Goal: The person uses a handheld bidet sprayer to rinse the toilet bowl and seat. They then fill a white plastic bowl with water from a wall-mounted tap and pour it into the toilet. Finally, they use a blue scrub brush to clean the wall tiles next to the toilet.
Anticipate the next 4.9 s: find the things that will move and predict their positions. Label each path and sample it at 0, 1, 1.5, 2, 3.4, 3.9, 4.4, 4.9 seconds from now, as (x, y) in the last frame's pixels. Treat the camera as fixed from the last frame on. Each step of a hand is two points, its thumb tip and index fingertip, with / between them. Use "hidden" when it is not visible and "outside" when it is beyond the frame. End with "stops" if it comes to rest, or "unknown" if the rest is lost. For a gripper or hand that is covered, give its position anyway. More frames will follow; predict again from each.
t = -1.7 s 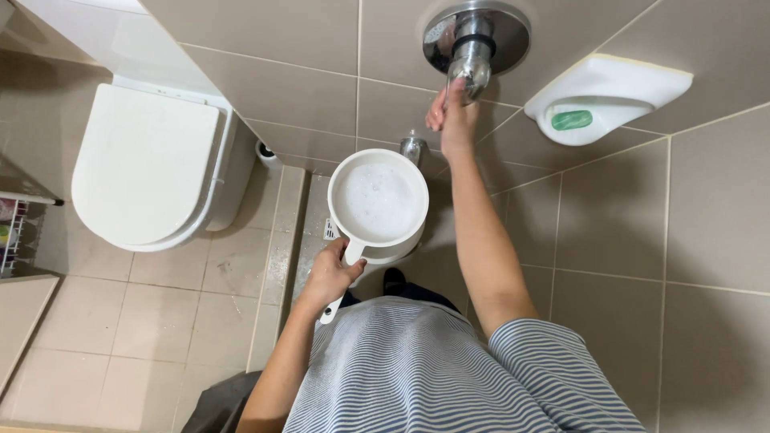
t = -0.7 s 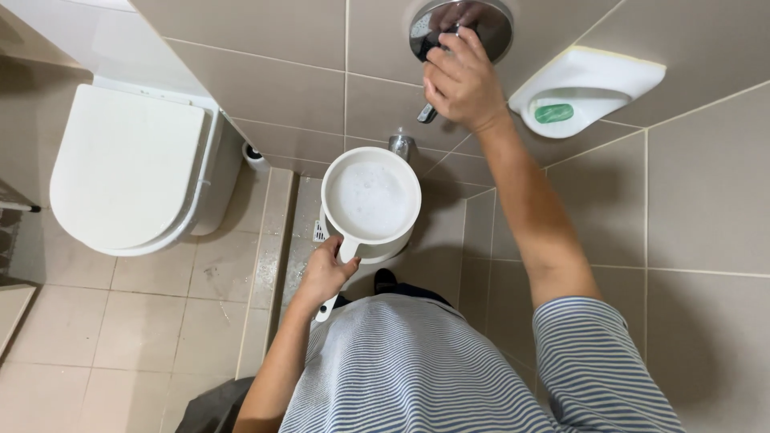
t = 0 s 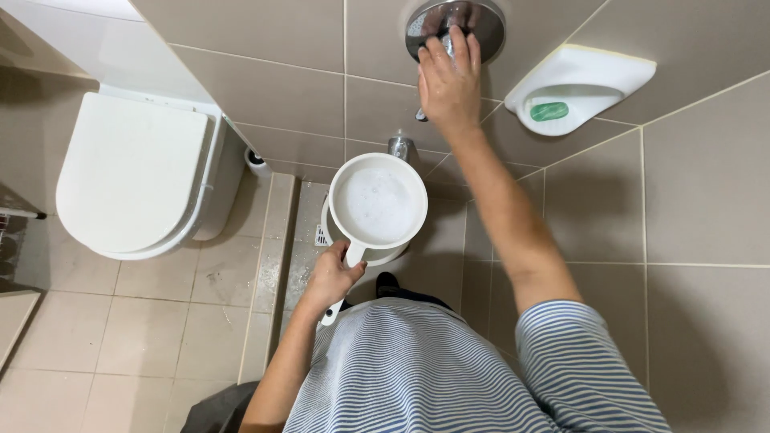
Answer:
white plastic water dipper with handle: (378, 202) (402, 199) (414, 201) (425, 184) (448, 188) (456, 174) stops
left hand: (365, 264)/(351, 248) (399, 261)/(384, 245) (406, 266)/(391, 249) (440, 246)/(423, 235) (470, 245)/(449, 237) (481, 231)/(460, 224) (478, 226)/(459, 217) (474, 229)/(453, 221)
right hand: (422, 70)/(426, 46) (449, 97)/(449, 51) (432, 77)/(426, 63) (454, 95)/(451, 55) (429, 196)/(429, 188) (445, 69)/(442, 65) (432, 101)/(426, 92) (469, 52)/(436, 26)

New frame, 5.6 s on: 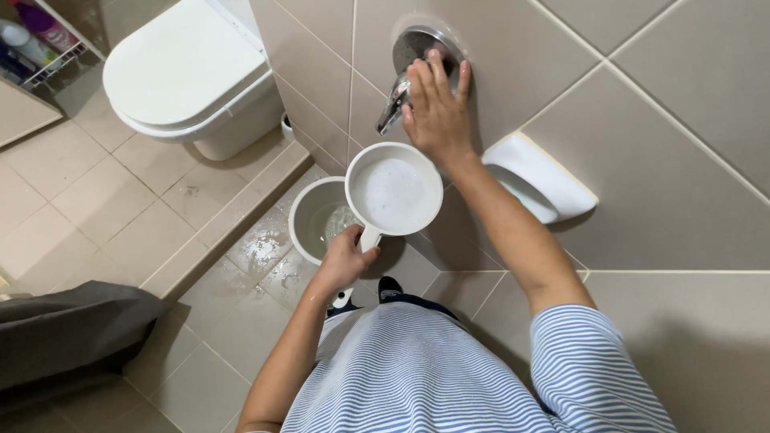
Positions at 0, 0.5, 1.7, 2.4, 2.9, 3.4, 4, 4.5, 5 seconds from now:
white plastic water dipper with handle: (393, 190) (384, 186) (379, 187) (381, 194) (371, 199) (362, 206) (364, 214) (381, 209) (380, 201)
left hand: (377, 250)/(369, 234) (370, 246)/(359, 231) (366, 247)/(354, 231) (366, 253)/(360, 240) (360, 256)/(349, 240) (355, 265)/(347, 252) (354, 273)/(345, 260) (368, 269)/(359, 255) (366, 261)/(357, 246)
right hand: (402, 110)/(412, 66) (367, 183)/(373, 184) (437, 92)/(416, 55) (382, 100)/(398, 85) (432, 137)/(435, 101) (385, 111)/(383, 90) (366, 210)/(375, 212) (371, 217)/(386, 228) (422, 65)/(413, 54)

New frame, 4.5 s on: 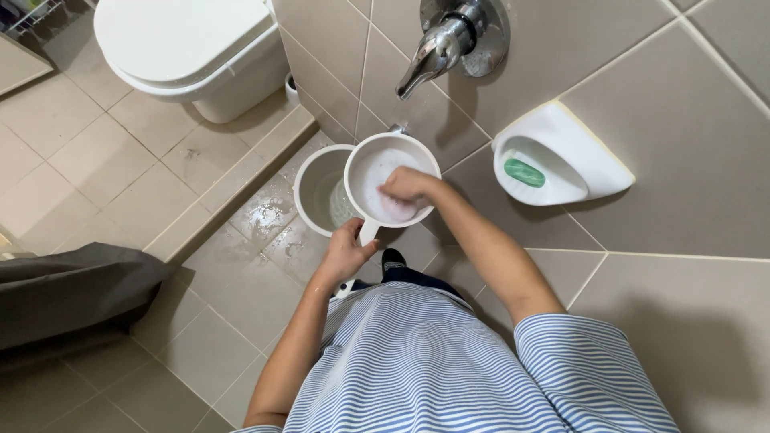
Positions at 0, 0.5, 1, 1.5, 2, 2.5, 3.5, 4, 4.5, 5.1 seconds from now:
white plastic water dipper with handle: (392, 182) (391, 174) (382, 171) (365, 179) (347, 205) (339, 217) (337, 204) (332, 206) (332, 201) (337, 197)
left hand: (377, 243)/(368, 228) (376, 235)/(366, 220) (369, 231)/(360, 215) (357, 241)/(350, 227) (338, 262)/(326, 245) (335, 267)/(325, 251) (337, 254)/(326, 244) (327, 252)/(318, 239) (329, 248)/(321, 238) (335, 245)/(326, 235)
right hand: (379, 190)/(394, 201) (449, 22)/(440, 9) (433, 77)/(450, 31) (432, 120)/(446, 82) (340, 212)/(342, 208) (365, 185)/(363, 191) (367, 166)/(371, 161) (371, 174)/(370, 162) (373, 176)/(372, 172) (377, 183)/(378, 183)

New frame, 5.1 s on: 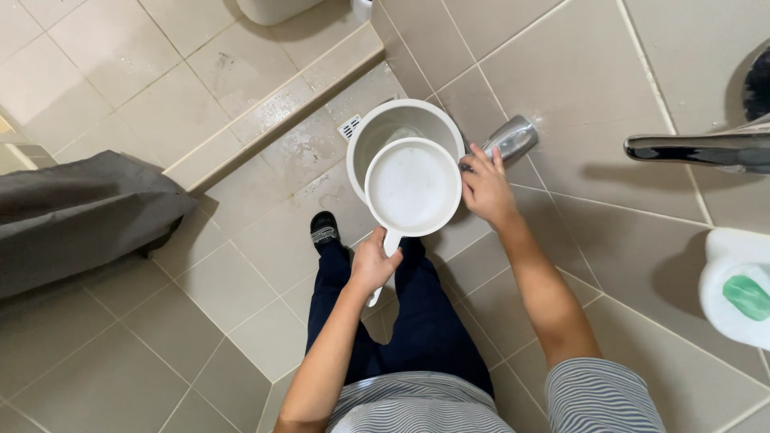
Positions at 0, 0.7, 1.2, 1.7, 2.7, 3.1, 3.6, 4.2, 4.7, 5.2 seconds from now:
left hand: (400, 251)/(388, 232) (390, 249)/(378, 231) (397, 249)/(386, 232) (391, 247)/(380, 228) (387, 243)/(378, 223) (388, 240)/(378, 221) (397, 241)/(387, 221) (394, 237)/(385, 219) (392, 239)/(383, 220) (386, 240)/(377, 221)
right hand: (464, 178)/(464, 177) (453, 159)/(458, 157) (405, 193)/(410, 192) (474, 171)/(468, 167) (461, 156)/(462, 155) (469, 167)/(481, 145) (485, 172)/(482, 150) (493, 159)/(516, 150) (500, 155)/(469, 153) (481, 172)/(496, 164)

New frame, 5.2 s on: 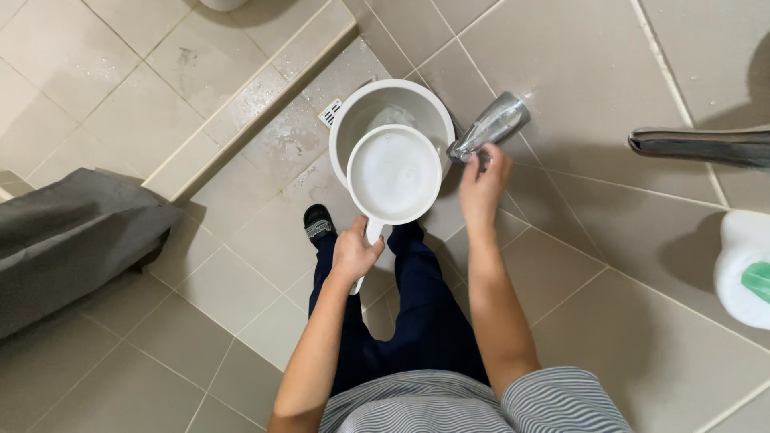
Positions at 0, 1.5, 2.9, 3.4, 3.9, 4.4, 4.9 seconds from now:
right hand: (474, 157)/(490, 147) (483, 131)/(485, 112) (495, 135)/(467, 136) (482, 133)/(459, 162) (384, 163)/(386, 161) (464, 135)/(459, 135) (478, 148)/(480, 122)

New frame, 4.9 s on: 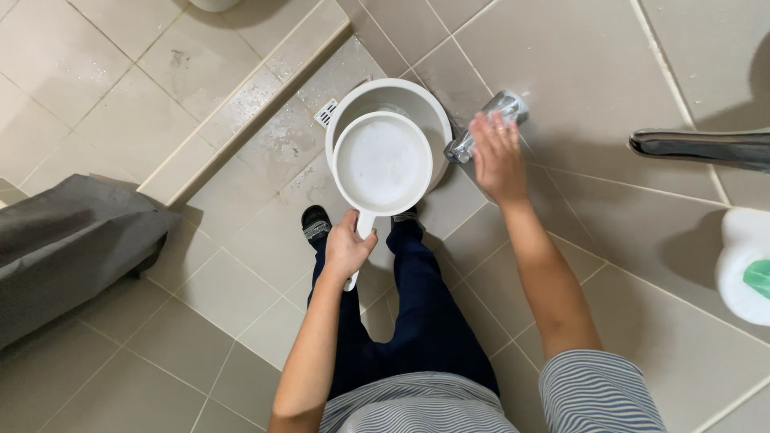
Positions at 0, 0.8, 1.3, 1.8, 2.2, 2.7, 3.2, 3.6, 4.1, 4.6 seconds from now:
white plastic water dipper with handle: (381, 166) (386, 171) (381, 176) (382, 174) (385, 174) (390, 177) (401, 175) (396, 172) stops
left hand: (374, 233)/(362, 214) (377, 235)/(365, 215) (373, 240)/(361, 224) (375, 240)/(361, 224) (375, 241)/(363, 223) (380, 242)/(367, 223) stops
right hand: (475, 145)/(476, 119) (503, 126)/(486, 118) (491, 130)/(451, 140) (474, 141)/(472, 132) (458, 127)/(461, 126) (397, 178)/(399, 177) (445, 134)/(440, 148) (483, 140)/(479, 117) (475, 146)/(490, 115) (481, 114)/(523, 119)

